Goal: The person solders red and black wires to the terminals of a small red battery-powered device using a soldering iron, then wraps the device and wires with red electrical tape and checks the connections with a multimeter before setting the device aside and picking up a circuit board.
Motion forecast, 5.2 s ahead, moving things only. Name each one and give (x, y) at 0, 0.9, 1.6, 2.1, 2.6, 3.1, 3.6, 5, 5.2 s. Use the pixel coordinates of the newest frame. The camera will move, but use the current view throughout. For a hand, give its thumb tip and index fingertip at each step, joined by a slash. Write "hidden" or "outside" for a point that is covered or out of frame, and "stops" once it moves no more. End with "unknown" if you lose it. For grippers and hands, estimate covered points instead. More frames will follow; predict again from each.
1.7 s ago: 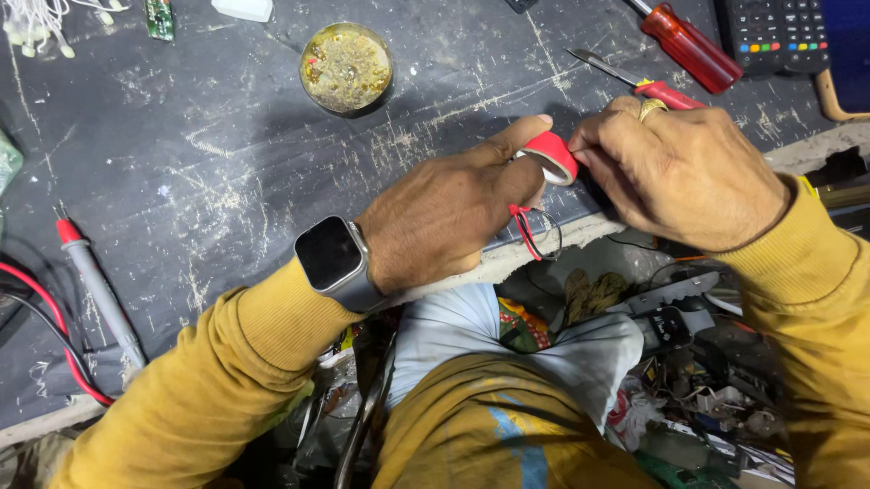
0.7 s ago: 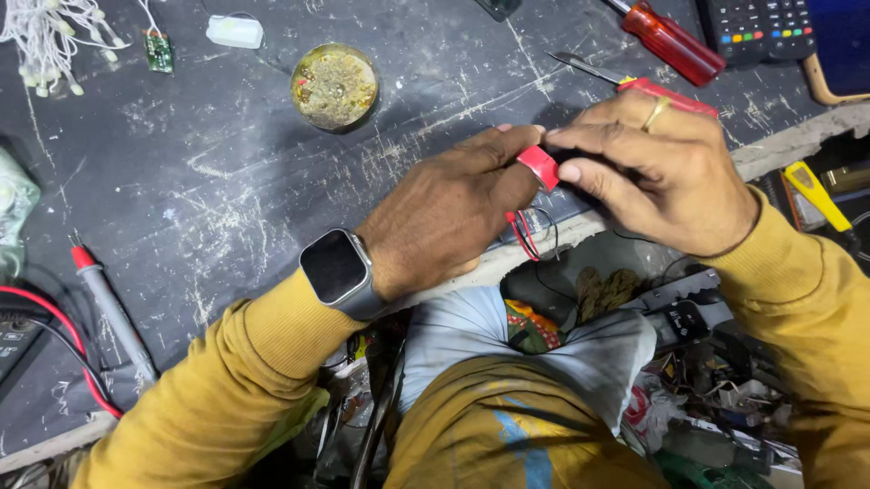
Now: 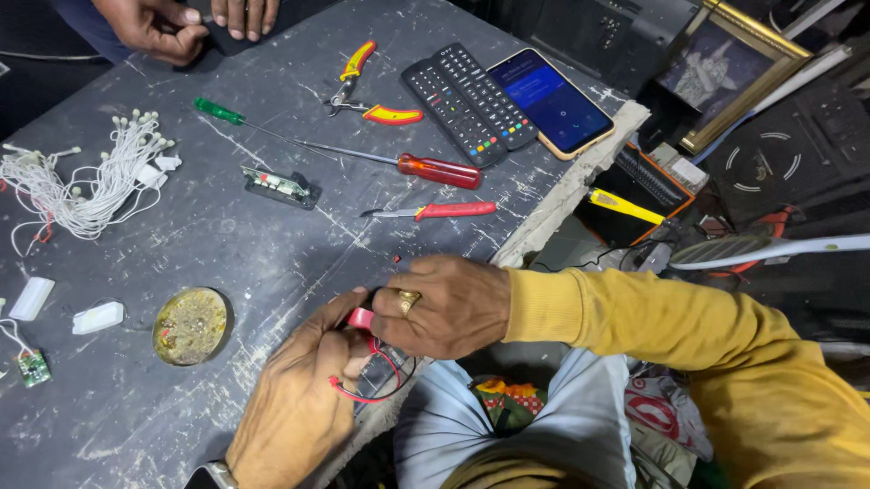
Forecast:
red electrical tape roll: (362, 319) (358, 314) (371, 319) (290, 363) (343, 350) (343, 351) (351, 358) (318, 376) (325, 354)
red battery with red and black wires: (371, 346) (364, 339) (370, 350) (284, 324) (302, 334) (306, 339) (305, 348) (285, 340) (288, 339)
left hand: (357, 352)/(349, 345) (356, 349)/(347, 337) (365, 367)/(355, 342) (282, 325)/(259, 289) (325, 327)/(289, 281) (314, 346)/(263, 285) (307, 354)/(239, 287) (257, 339)/(284, 326) (257, 337)/(281, 322)
right hand: (394, 334)/(367, 314) (391, 332)/(383, 319) (379, 322)/(382, 320) (367, 399)/(360, 395) (321, 344)/(320, 339) (321, 329)/(328, 323) (325, 333)/(327, 324) (322, 350)/(353, 315) (318, 372)/(332, 354)

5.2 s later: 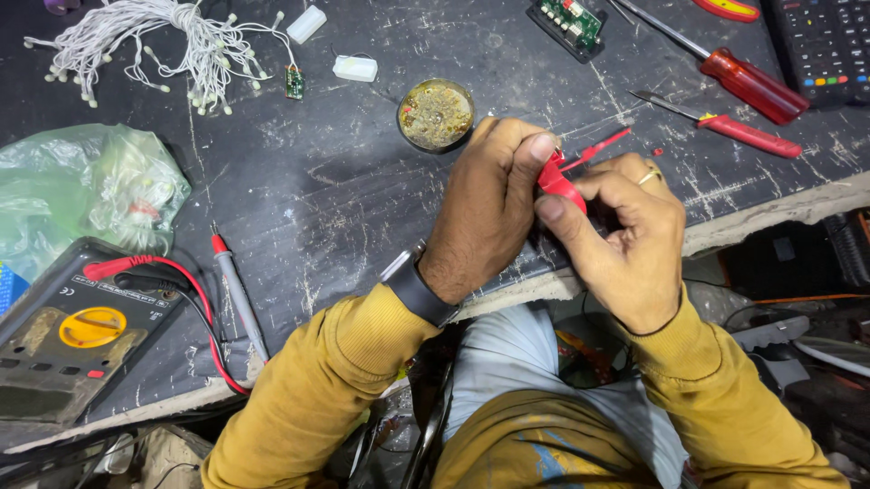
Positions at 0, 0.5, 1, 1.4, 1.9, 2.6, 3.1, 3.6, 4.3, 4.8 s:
red electrical tape roll: (565, 197) (579, 207) (572, 205) (565, 209) (593, 216) (595, 213) (631, 194) (578, 177) (582, 152) (585, 134)
red battery with red and black wires: (552, 162) (556, 183) (547, 174) (544, 170) (534, 179) (535, 196) (585, 162) (562, 157) (565, 158) (555, 145)
left hand: (542, 140)/(542, 146) (546, 154)/(565, 173) (561, 182)/(551, 160) (543, 175)/(555, 149) (527, 191)/(547, 162) (535, 193)/(545, 192) (573, 179)/(586, 157) (560, 162)/(564, 139) (571, 175)/(575, 132) (559, 159)/(550, 147)
right hand: (550, 209)/(569, 201) (555, 214)/(575, 201) (576, 177)/(574, 167) (561, 172)/(574, 161) (552, 218)/(575, 200) (559, 220)/(564, 213) (585, 185)/(593, 181) (557, 187)/(569, 194) (571, 177)/(580, 177) (570, 160)/(575, 149)

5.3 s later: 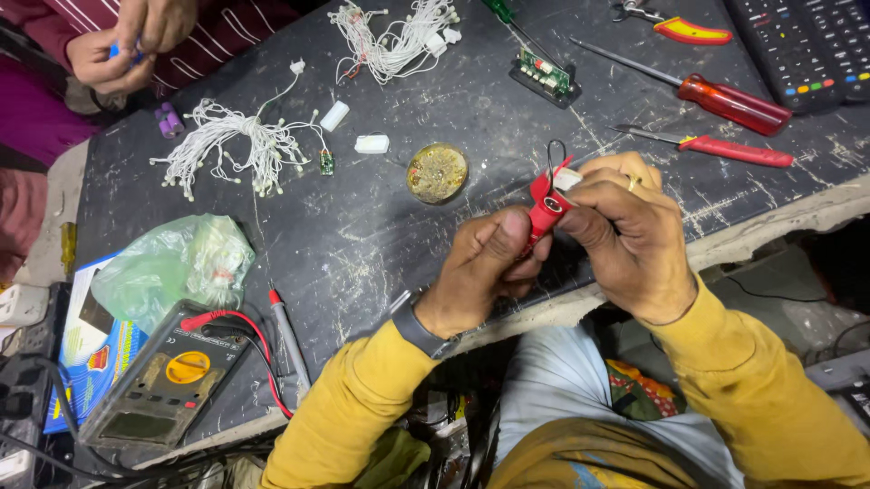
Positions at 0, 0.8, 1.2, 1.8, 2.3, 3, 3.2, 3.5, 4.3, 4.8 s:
red electrical tape roll: (565, 181) (556, 172) (533, 174) (560, 177) (553, 181) (522, 194) (537, 199) (540, 195) (547, 167) (528, 162)
red battery with red and black wires: (542, 220) (521, 195) (510, 207) (529, 220) (523, 204) (476, 215) (495, 225) (502, 223) (518, 188) (520, 172)
left hand: (512, 215)/(541, 256) (528, 211)/(522, 184) (485, 216)/(524, 235) (524, 202)/(520, 191) (524, 216)/(522, 191) (499, 212)/(481, 196) (522, 230)/(500, 207) (533, 227)/(509, 204) (548, 186)/(526, 160) (545, 175)/(510, 154)
right hand: (554, 216)/(561, 206) (536, 207)/(545, 192) (529, 208)/(540, 198) (546, 197)/(559, 196) (554, 207)/(555, 206) outside outside outside outside/(636, 380) outside/(592, 435)

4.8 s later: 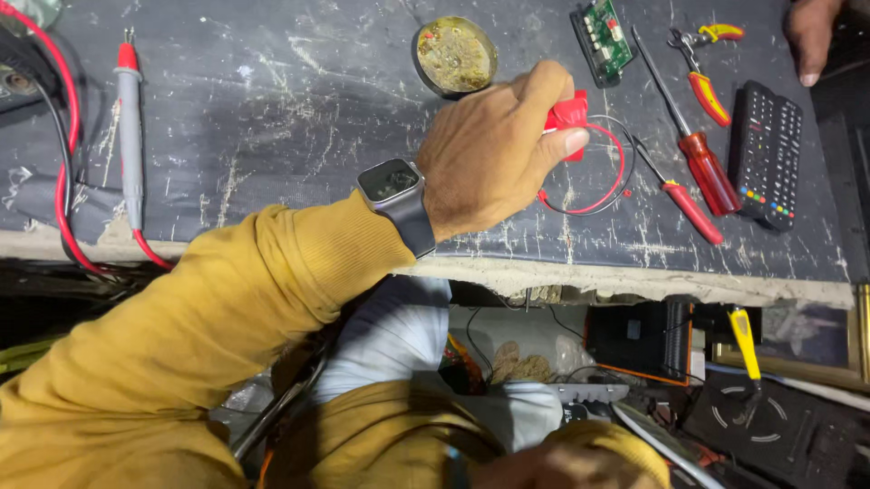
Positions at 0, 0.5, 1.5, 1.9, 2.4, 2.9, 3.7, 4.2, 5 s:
red electrical tape roll: (574, 115) (568, 134) (556, 169) hidden hidden hidden hidden (570, 163) hidden
red battery with red and black wires: (557, 121) (582, 133) (556, 142) (549, 162) (567, 138) (552, 122) (538, 138) (511, 162) (526, 127)
left hand: (582, 140)/(559, 96) (584, 157)/(591, 111) (563, 97)/(555, 144) (566, 115)/(572, 135) (563, 158)/(584, 120) (570, 130)/(553, 132) (556, 90)/(558, 140) (549, 108)/(520, 136) (525, 157)/(568, 80)
right hand: outside/(531, 420) (557, 181)/(580, 156) (554, 163)/(542, 210) (571, 169)/(551, 211) (588, 153)/(568, 165) (576, 152)/(563, 176) (561, 138)/(542, 195) (538, 135)/(538, 181) (566, 135)/(542, 157)

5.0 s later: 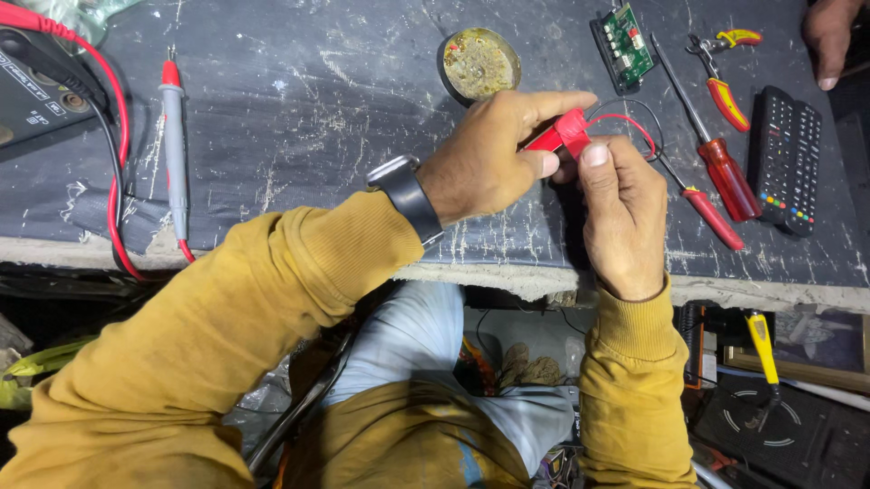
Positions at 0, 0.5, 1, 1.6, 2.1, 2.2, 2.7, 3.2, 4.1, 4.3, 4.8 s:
red battery with red and black wires: (555, 136) (586, 116) (600, 158) (590, 173) (598, 140) (595, 135) (595, 173) (608, 155) (566, 167) (596, 178) (658, 477)
left hand: (554, 166)/(597, 91) (572, 108)/(551, 121) (591, 135)/(578, 193) (592, 150)/(565, 198) (583, 145)/(565, 147) (586, 122)/(579, 148) (596, 140)/(577, 206) (587, 186)/(588, 144) (608, 166)/(580, 121) (640, 187)/(602, 156) outside/(730, 408)
right hand: (596, 145)/(569, 165) (609, 141)/(591, 185) (618, 171)/(592, 178) (609, 175)/(598, 157) (602, 163)/(585, 139) (594, 160)/(579, 131) (609, 182)/(605, 163) (621, 163)/(600, 164) (600, 181)/(591, 152) (589, 195)/(586, 172) (682, 390)/(693, 361)

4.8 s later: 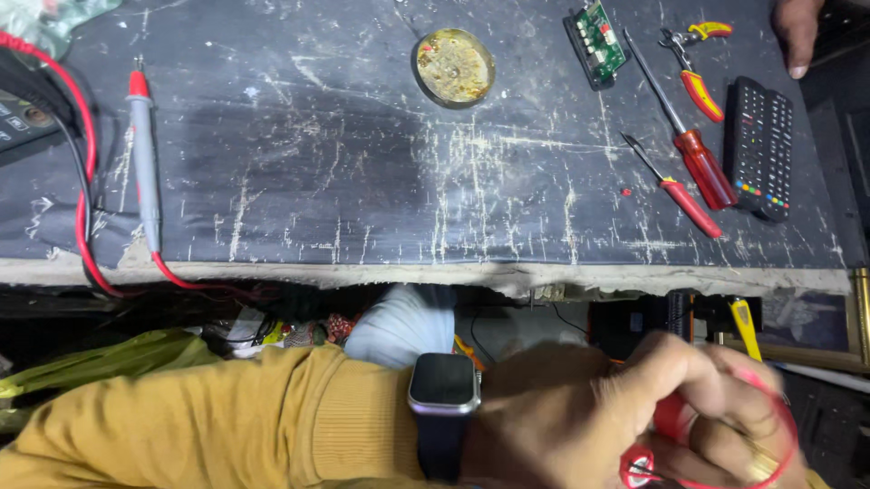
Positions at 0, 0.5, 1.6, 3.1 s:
red electrical tape roll: (676, 414) (784, 184) hidden hidden
red battery with red and black wires: (636, 465) (552, 169) (397, 16) hidden
left hand: outside/(703, 393) (581, 197)/(592, 146) (433, 21)/outside (345, 45)/outside
right hand: (667, 378)/(676, 349) (752, 198)/(799, 163) outside outside

